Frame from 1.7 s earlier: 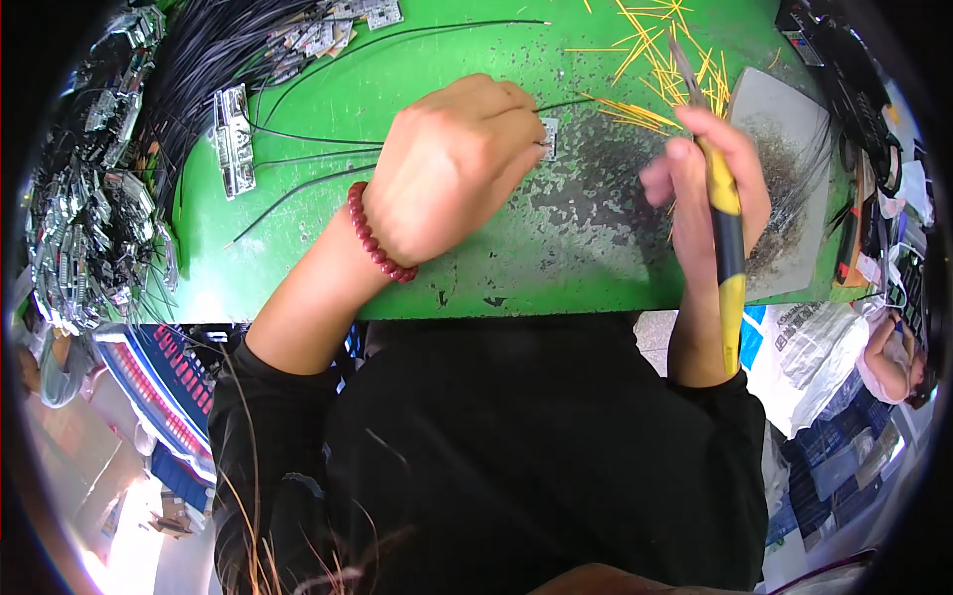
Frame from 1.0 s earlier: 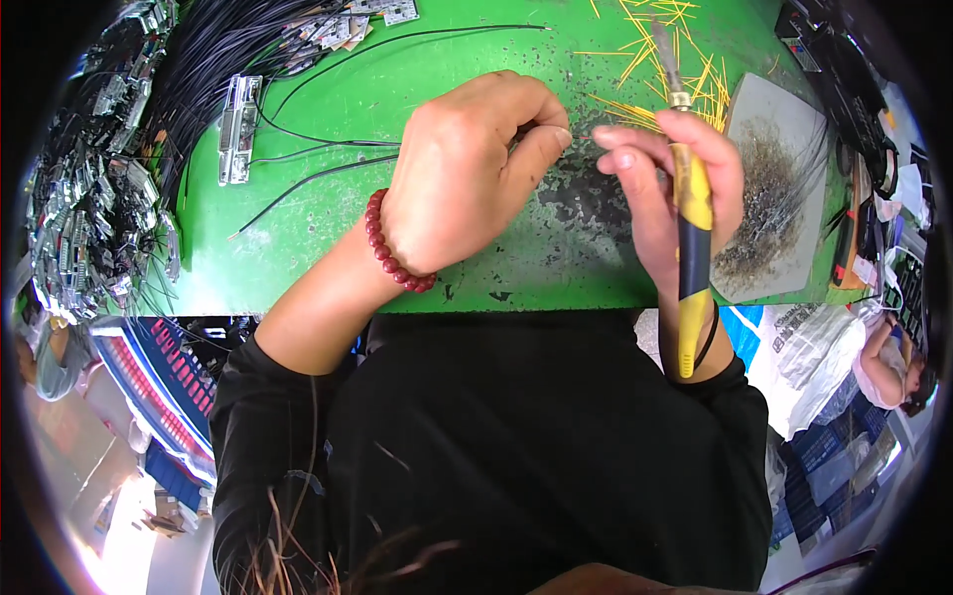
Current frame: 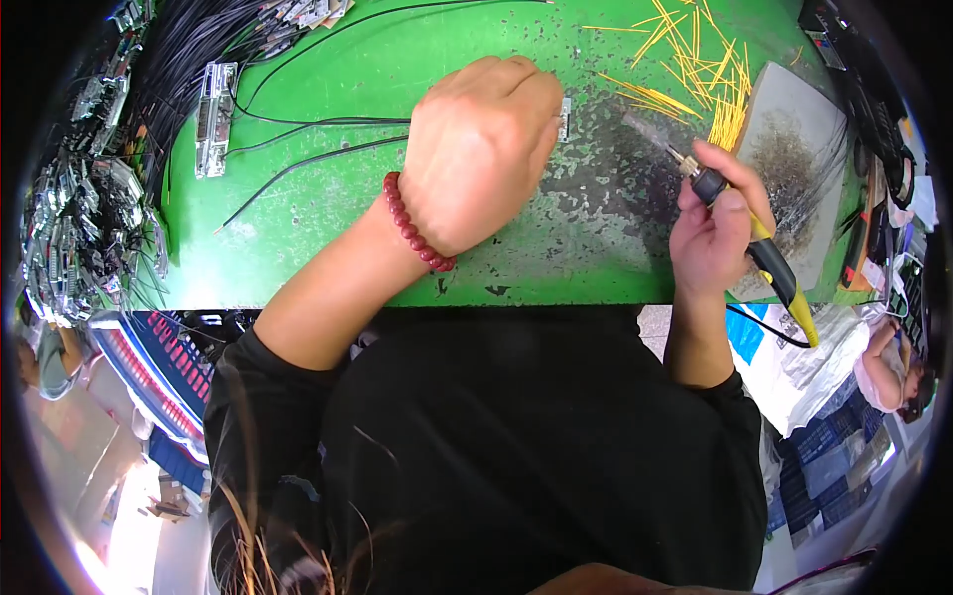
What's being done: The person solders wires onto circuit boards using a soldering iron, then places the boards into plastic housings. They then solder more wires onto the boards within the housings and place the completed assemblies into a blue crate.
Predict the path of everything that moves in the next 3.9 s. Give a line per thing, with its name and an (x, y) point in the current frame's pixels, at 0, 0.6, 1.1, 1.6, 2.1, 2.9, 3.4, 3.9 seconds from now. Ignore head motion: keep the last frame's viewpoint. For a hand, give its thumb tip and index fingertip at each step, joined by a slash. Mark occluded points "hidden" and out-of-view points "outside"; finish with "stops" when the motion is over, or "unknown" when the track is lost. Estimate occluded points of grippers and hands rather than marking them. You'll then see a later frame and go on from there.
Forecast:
yellow and black soldering iron: (737, 220) (706, 220) (711, 220) (701, 216) (721, 209) (722, 219) (707, 214) (723, 195)
thin black wire: (335, 122) (341, 118) (341, 112) (341, 111) (338, 110) (376, 116) stops
thin black wire: (365, 18) (365, 18) (365, 18) (365, 18) (365, 18) hidden hidden (331, 133)
left hand: (541, 113)/(540, 112) (546, 111)/(543, 111) (545, 109)/(540, 106) (548, 106)/(539, 104) (550, 105)/(538, 104) outside outside (543, 137)/(542, 127)
right hand: (730, 195)/(707, 135) (668, 193)/(680, 172) (678, 196)/(688, 175) (659, 190)/(675, 171) (697, 195)/(725, 154) (695, 184)/(700, 136) (672, 178)/(670, 137) (627, 152)/(688, 95)

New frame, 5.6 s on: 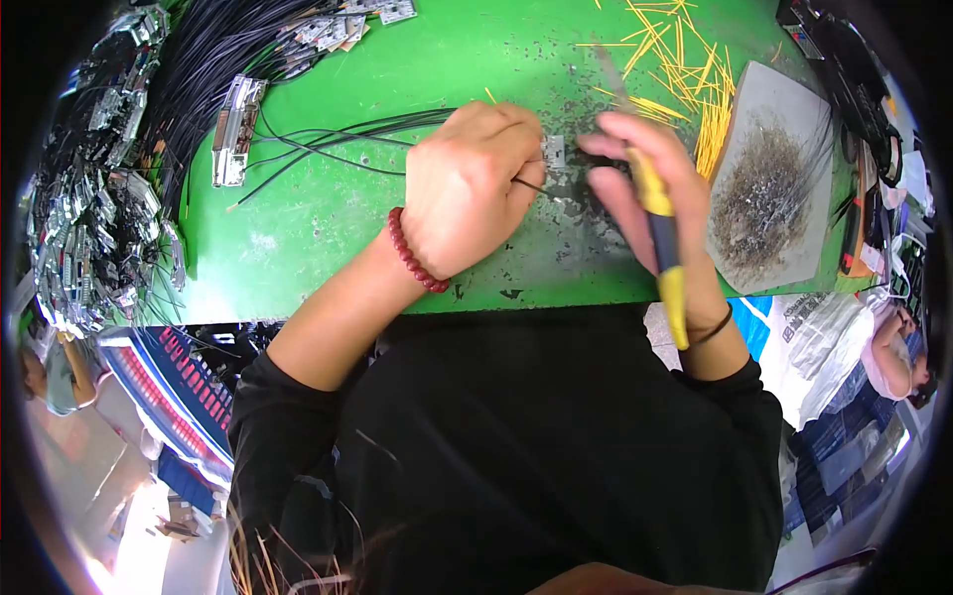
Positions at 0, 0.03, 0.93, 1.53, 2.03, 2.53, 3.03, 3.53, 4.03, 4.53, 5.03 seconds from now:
yellow and black soldering iron: (652, 196) (675, 203) (793, 285) (801, 283) (789, 275) (688, 240) (683, 237) (689, 236) (691, 240) (687, 233) (686, 229)
thin black wire: (380, 171) (383, 171) (389, 166) (391, 162) (389, 163) (393, 162) (395, 160) (395, 162) (394, 168) (396, 160) (400, 159)
right hand: (598, 177)/(602, 121) (624, 179)/(633, 123) (787, 257)/(792, 252) (795, 255)/(799, 250) (783, 253)/(787, 243) (654, 223)/(669, 202) (640, 222)/(658, 200) (657, 224)/(671, 202) (657, 219)/(671, 200) (655, 214)/(669, 197) (649, 209)/(664, 193)

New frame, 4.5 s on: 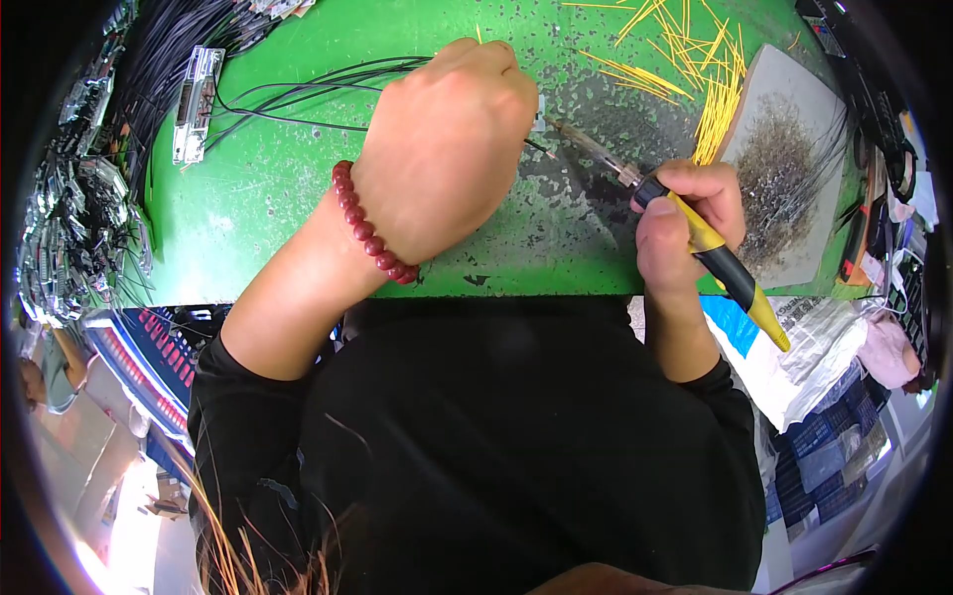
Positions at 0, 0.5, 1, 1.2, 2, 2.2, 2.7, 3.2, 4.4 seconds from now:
yellow and black soldering iron: (686, 223) (685, 218) (682, 222) (699, 209) (646, 163) (631, 164) (620, 144) (641, 154) (681, 222)
thin black wire: (350, 128) (354, 127) (355, 127) (359, 127) (357, 126) (354, 126) (358, 93) (351, 106) (355, 104)
left hand: (492, 117)/(501, 117) (502, 115)/(501, 113) (499, 115)/(499, 115) (506, 116)/(503, 110) (507, 117)/(501, 109) (500, 116)/(500, 111) (526, 119)/(513, 107) (522, 105)/(508, 98) (504, 107)/(494, 111)
right hand: (651, 198)/(668, 180) (644, 192)/(662, 175) (630, 195)/(653, 174) (663, 186)/(688, 127) (569, 129)/(588, 75) (562, 138)/(568, 82) (571, 108)/(555, 67) (573, 110)/(584, 67) (632, 191)/(657, 175)

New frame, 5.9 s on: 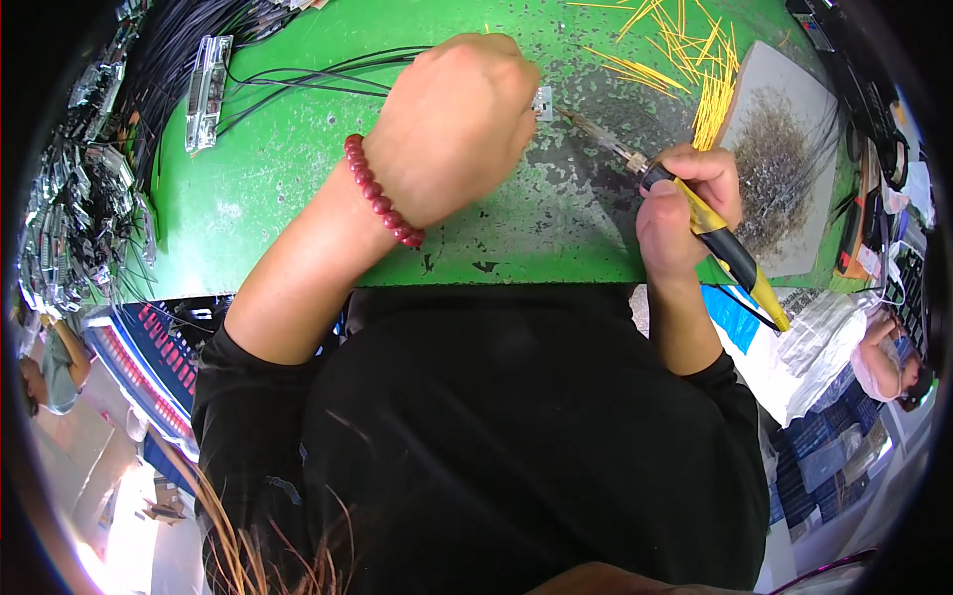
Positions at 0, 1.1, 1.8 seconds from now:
yellow and black soldering iron: (691, 211) (673, 199) (675, 187)
thin black wire: (369, 94) (363, 96) (350, 86)
right hand: (649, 185)/(670, 165) (622, 176)/(649, 157) (639, 170)/(661, 115)

